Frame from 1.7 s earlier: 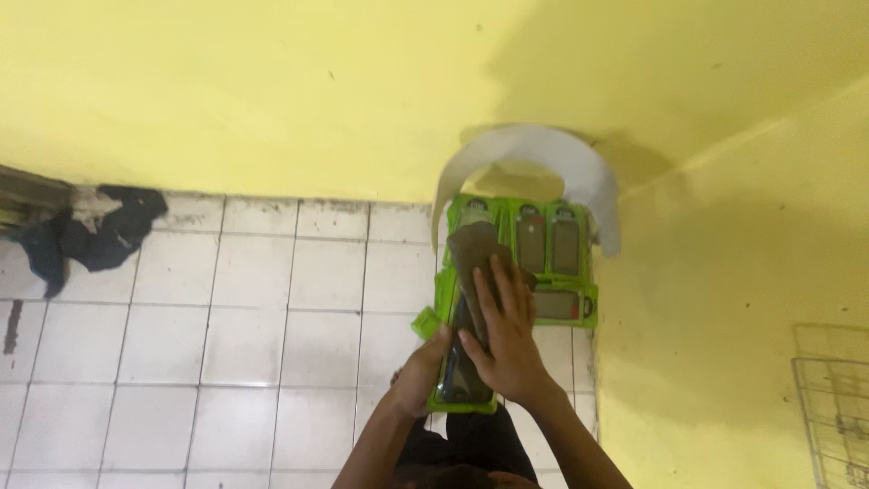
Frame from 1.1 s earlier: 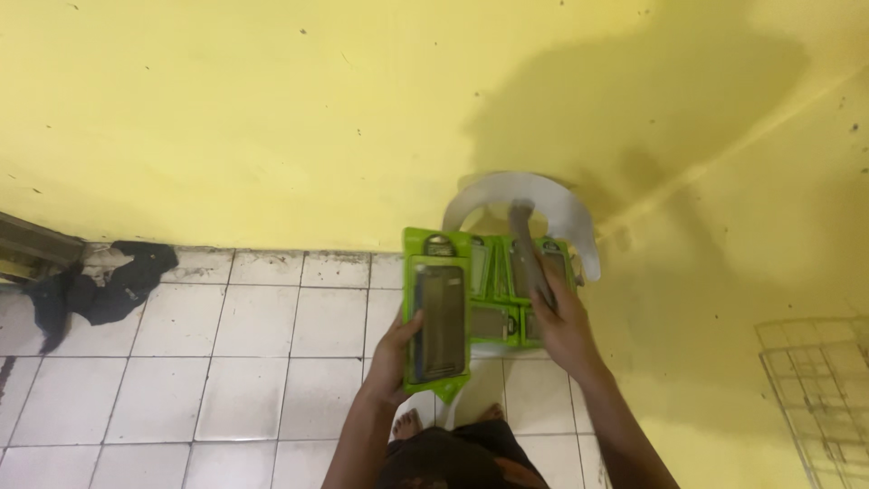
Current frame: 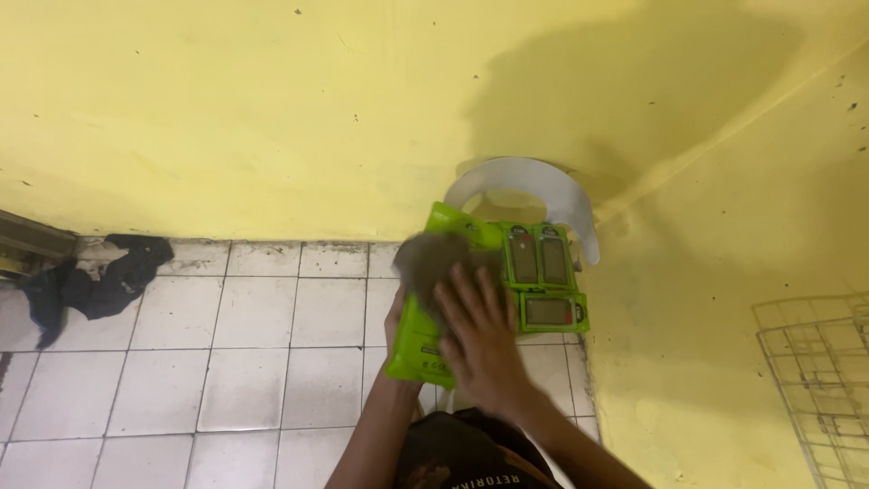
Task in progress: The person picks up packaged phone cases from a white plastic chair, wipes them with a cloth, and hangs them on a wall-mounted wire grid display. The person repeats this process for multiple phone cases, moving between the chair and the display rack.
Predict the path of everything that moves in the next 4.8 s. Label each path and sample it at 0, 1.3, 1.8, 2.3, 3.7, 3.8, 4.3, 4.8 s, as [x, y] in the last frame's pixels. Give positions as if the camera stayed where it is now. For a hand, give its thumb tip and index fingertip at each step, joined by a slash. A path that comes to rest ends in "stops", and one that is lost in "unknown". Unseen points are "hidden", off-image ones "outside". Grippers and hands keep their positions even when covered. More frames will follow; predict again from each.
gray-brown wiping cloth: [437, 269] [546, 292] [500, 279] [522, 265] stops
dark phone case in green package with price sticker: [437, 299] [465, 315] [490, 337] [480, 334] outside outside outside outside
left hand: [405, 285]/[438, 264] [455, 321]/[448, 317] [487, 343]/[476, 339] [475, 343]/[465, 336] outside outside outside outside
right hand: [441, 335]/[439, 283] [562, 306]/[556, 301] [508, 299]/[509, 289] [518, 296]/[523, 282] [10, 257]/[26, 271] outside/[19, 238] outside outside

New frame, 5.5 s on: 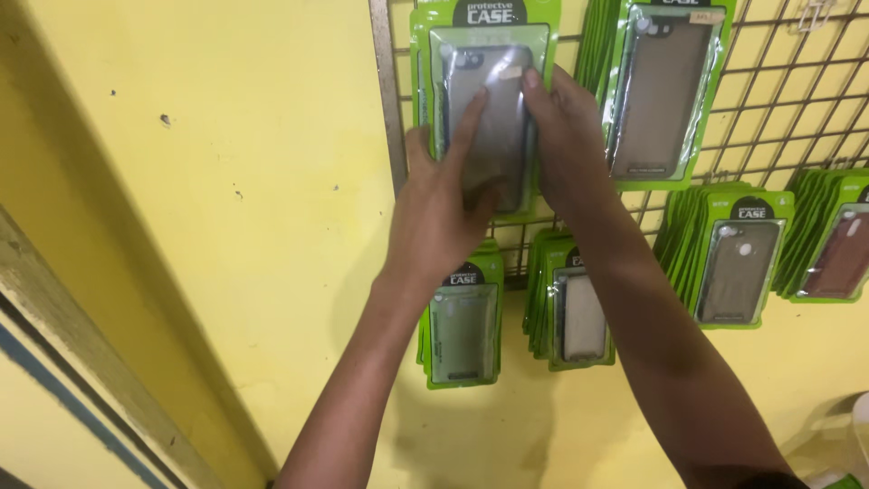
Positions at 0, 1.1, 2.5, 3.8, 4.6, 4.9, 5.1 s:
dark phone case in green package with price sticker: [486, 102] [453, 153] hidden hidden hidden hidden hidden
left hand: [495, 196]/[475, 92] [443, 246]/[417, 193] outside outside outside outside outside
right hand: [532, 77]/[508, 78] [501, 236]/[520, 218] outside outside outside outside outside

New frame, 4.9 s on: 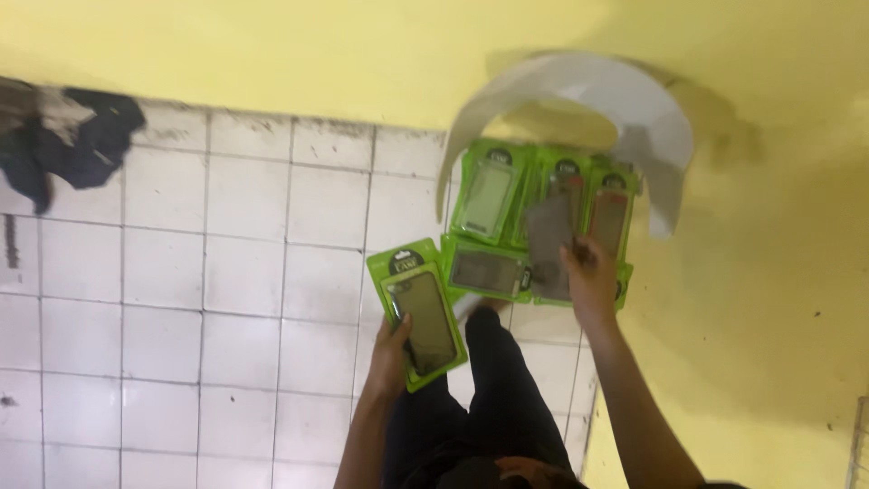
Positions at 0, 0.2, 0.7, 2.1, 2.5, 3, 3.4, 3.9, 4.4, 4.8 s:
gray-brown wiping cloth: [550, 242] [461, 305] [341, 435] [531, 266] [264, 465] [485, 383] [546, 261] [508, 242] [570, 279] [570, 279]
dark phone case in green package: [418, 314] [442, 349] [328, 354] [342, 437] [333, 375] [366, 347] [429, 349] [440, 357] [412, 372] [206, 387]
left hand: [407, 314]/[413, 298] [408, 332]/[443, 315] [260, 342]/[347, 318] [327, 399]/[342, 338] [257, 335]/[318, 289] [305, 317]/[367, 285] [418, 334]/[425, 306] [426, 335]/[438, 320] [389, 365]/[411, 327] [278, 442]/[140, 390]
right hand: [563, 251]/[574, 239] [480, 347]/[485, 308] outside/[316, 451] [514, 300]/[528, 249] outside/[275, 420] [509, 403]/[498, 390] [559, 272]/[573, 257] [521, 254]/[534, 239] [519, 276]/[531, 254] [187, 395]/[216, 341]

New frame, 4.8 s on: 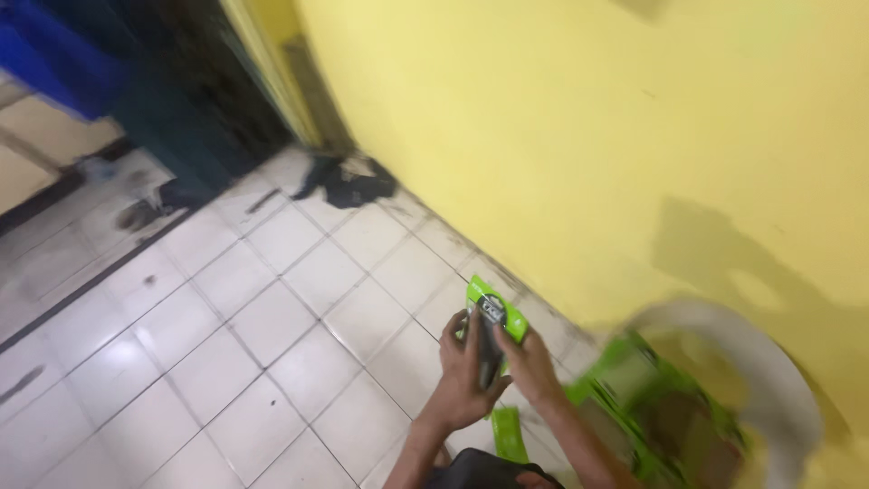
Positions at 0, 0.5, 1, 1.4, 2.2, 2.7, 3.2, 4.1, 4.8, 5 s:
dark phone case in green package: [492, 330] [342, 260] [284, 110] outside outside outside hidden hidden hidden hidden
red-edged phone case in green package: [697, 433] [697, 433] [697, 433] [697, 433] [697, 433] [697, 433] [697, 433] [697, 433] [697, 433] outside
left hand: [504, 382]/[471, 311] [307, 241]/[307, 230] [230, 75]/[237, 78] outside outside outside [382, 128]/[401, 131] [522, 322]/[532, 332] outside/[671, 481] outside/[672, 487]
right hand: [493, 326]/[489, 315] [351, 229]/[348, 234] [298, 107]/[301, 103] outside outside outside [409, 216]/[432, 214] [483, 478]/[502, 487] outside outside

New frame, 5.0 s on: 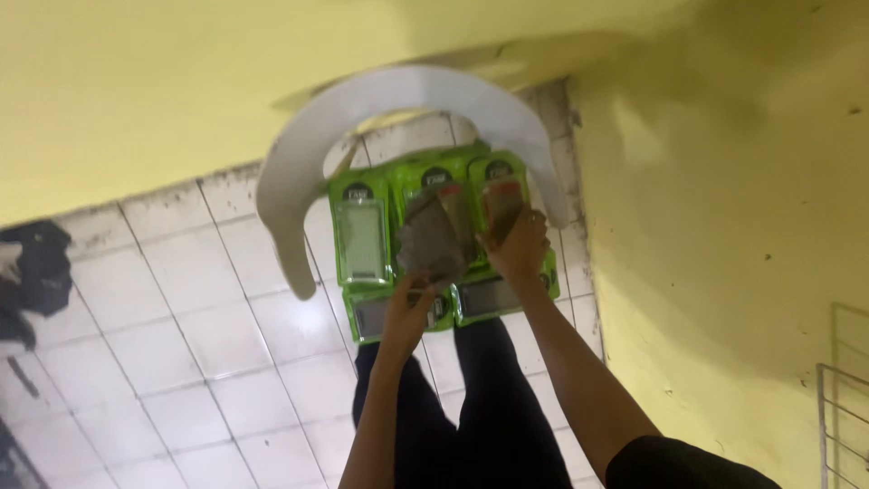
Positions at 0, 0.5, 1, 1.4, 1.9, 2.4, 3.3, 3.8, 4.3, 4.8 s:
gray-brown wiping cloth: [430, 242] [430, 242] [452, 205] [473, 200] [205, 443] [226, 475] outside outside outside [305, 476]
red-edged phone case in green package: [505, 206] [504, 193] [384, 311] [377, 346] [338, 344] [267, 418] [271, 432] [248, 428] [221, 413] [411, 336]
left hand: [430, 293]/[428, 278] [449, 288]/[440, 269] [376, 321]/[383, 315] [354, 363]/[341, 341] [234, 470]/[266, 399] outside outside outside outside [352, 431]/[345, 376]
right hand: [480, 243]/[528, 207] [484, 217]/[524, 188] [450, 222]/[479, 194] [480, 206]/[484, 190] outside/[168, 447] outside/[239, 460] outside outside outside [339, 479]/[293, 452]

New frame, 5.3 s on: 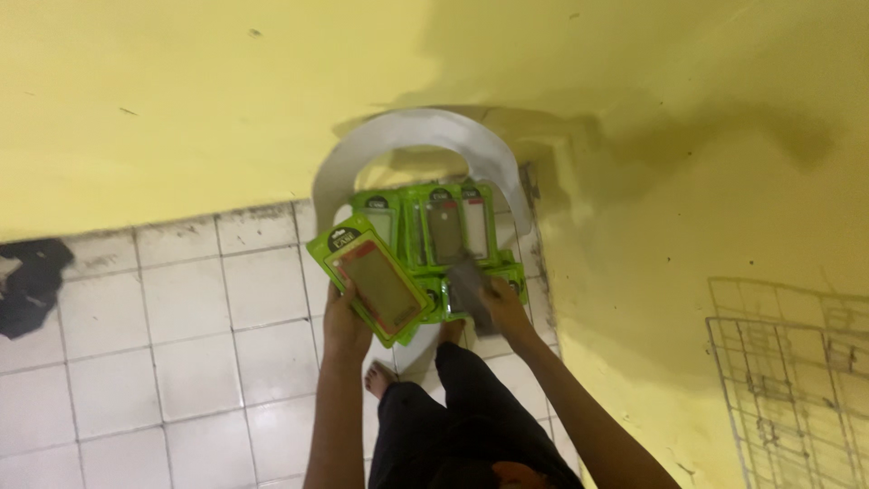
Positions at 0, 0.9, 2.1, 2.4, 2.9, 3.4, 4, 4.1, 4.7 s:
gray-brown wiping cloth: [470, 289] [471, 264] stops
red-edged phone case in green package: [371, 280] [393, 322] outside outside hidden hidden hidden hidden hidden
left hand: [348, 282]/[348, 262] [365, 329]/[367, 305] outside outside unknown
right hand: [477, 287]/[475, 281] [461, 271]/[463, 265] outside outside unknown

